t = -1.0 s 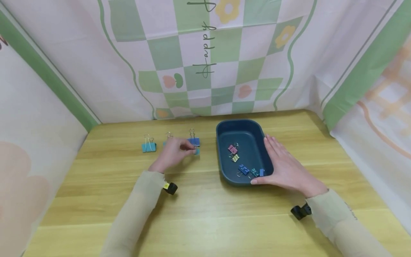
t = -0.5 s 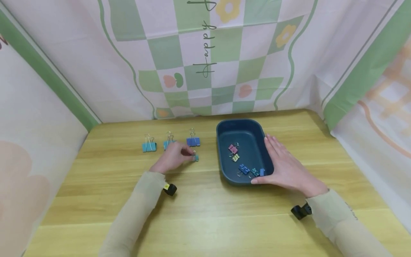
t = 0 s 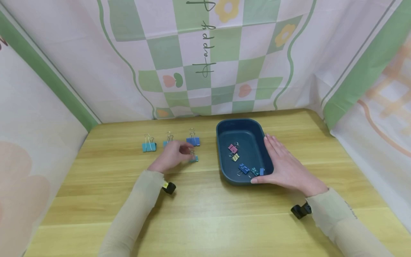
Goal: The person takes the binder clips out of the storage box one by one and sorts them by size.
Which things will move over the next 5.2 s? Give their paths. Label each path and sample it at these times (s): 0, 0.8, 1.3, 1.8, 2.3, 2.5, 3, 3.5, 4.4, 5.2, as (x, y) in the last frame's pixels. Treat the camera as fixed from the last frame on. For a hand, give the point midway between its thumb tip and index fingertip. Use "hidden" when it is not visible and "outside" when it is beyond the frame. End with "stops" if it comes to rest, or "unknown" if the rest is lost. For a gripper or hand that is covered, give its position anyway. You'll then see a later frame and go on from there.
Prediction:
pink binder clip: (232, 148) (232, 148) (232, 148) (232, 148) (232, 148) (232, 148) (235, 151) (242, 153) hidden (237, 137)
left hand: (203, 153) (224, 137) (241, 139) (248, 138) (249, 136) (250, 136) (253, 143) (253, 152) (256, 150) (246, 136)

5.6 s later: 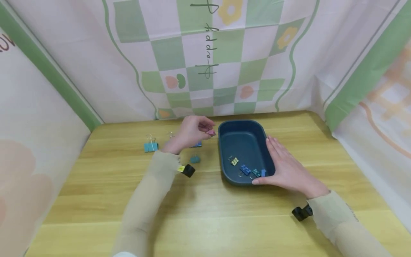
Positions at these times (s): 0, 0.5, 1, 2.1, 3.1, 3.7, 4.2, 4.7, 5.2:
pink binder clip: (211, 133) (181, 140) (173, 160) stops
left hand: (223, 131) (193, 140) (186, 158) (198, 143) (242, 156) (255, 164) (257, 167) stops

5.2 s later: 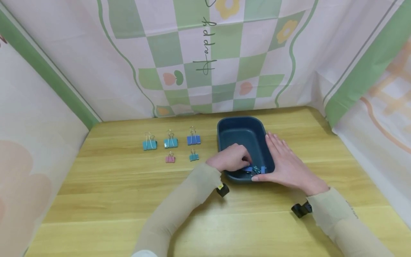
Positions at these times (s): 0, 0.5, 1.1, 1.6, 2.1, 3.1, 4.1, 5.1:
medium blue binder clip: (248, 169) (248, 167) (243, 154) (221, 145) (184, 147) (148, 161) stops
left hand: (259, 165) (259, 166) (253, 153) (230, 144) (193, 146) (157, 159) (166, 146) (216, 148)

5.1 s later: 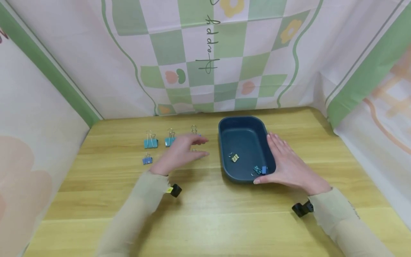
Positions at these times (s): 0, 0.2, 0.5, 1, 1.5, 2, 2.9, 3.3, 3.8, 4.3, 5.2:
small yellow binder clip: (235, 158) (235, 158) (235, 158) (235, 158) (235, 158) (235, 158) (239, 161) (240, 161) (244, 156) (239, 151) (206, 143)
left hand: (217, 147) (226, 148) (239, 151) (249, 151) (252, 152) (250, 153) (247, 156) (249, 158) (254, 155) (250, 150) (218, 140)

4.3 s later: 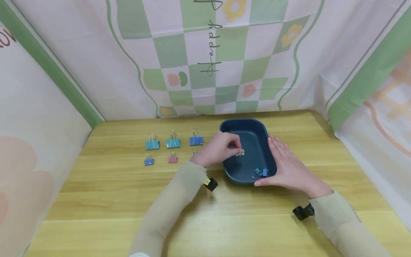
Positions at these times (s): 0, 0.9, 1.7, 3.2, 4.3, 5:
small yellow binder clip: (240, 153) (208, 145) (199, 168) stops
left hand: (250, 152) (219, 142) (209, 165) (224, 155) (268, 170) (268, 174)

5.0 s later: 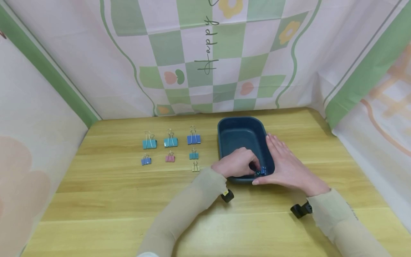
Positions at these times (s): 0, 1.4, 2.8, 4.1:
small teal binder clip: (258, 172) (256, 166) (204, 153) (171, 173)
left hand: (266, 172) (266, 166) (215, 153) (183, 171)

